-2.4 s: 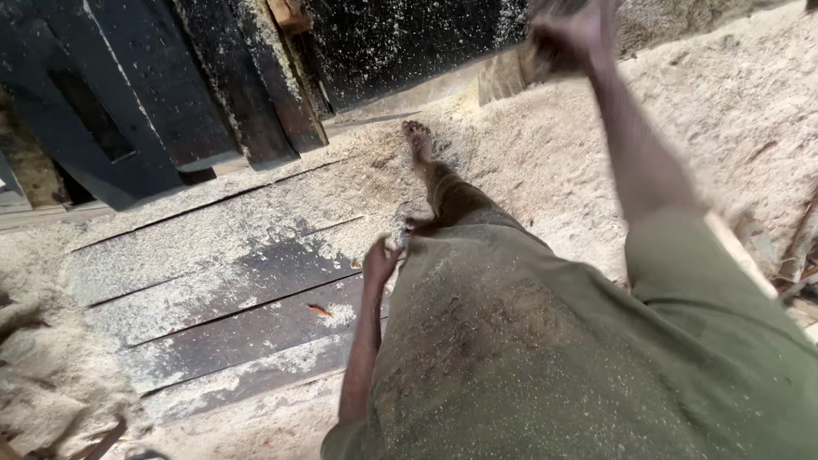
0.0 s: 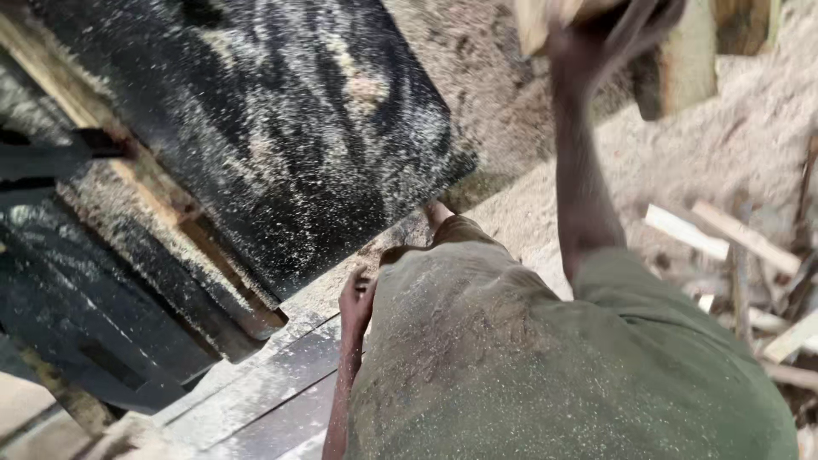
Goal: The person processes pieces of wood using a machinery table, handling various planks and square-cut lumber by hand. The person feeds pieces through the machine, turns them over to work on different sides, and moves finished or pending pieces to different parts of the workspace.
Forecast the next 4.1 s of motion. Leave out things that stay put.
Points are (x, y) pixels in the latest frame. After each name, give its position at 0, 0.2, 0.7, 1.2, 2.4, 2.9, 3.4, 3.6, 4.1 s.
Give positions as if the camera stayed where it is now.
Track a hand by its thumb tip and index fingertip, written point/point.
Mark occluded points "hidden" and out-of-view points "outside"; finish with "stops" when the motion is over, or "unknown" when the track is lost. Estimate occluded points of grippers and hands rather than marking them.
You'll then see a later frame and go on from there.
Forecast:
wide reddish-brown striped wooden plank: (569, 15) (514, 44) (448, 64) (447, 83) (399, 185) (377, 227) (370, 204) (361, 195) (351, 192)
left hand: (377, 280)/(366, 267) (386, 243)/(368, 225) (398, 74)/(360, 54) unknown
right hand: (583, 8)/outside (505, 91)/(538, 61) (452, 41)/outside (446, 58)/(441, 49) (390, 244)/(389, 217) (372, 293)/(382, 246) (344, 249)/(359, 204) (329, 234)/(342, 190) (308, 224)/(322, 173)

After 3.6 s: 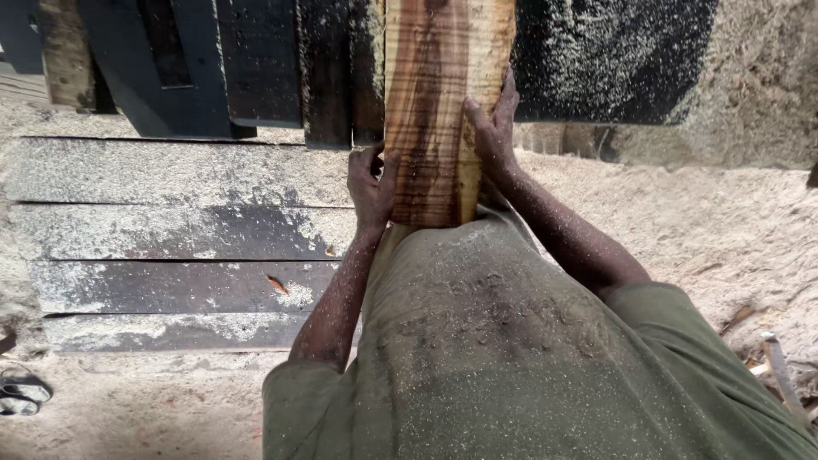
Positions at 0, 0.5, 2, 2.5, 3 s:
wide reddish-brown striped wooden plank: (442, 109) (436, 99) (422, 32) stops
left hand: (396, 156)/(384, 147) (397, 116)/(379, 109) (398, 102)/(373, 76) (393, 265)/(390, 273) (377, 217)/(364, 215)
right hand: (469, 100)/(511, 67) (473, 69)/(514, 33) (494, 50)/(522, 7) (509, 56)/(539, 4) outside

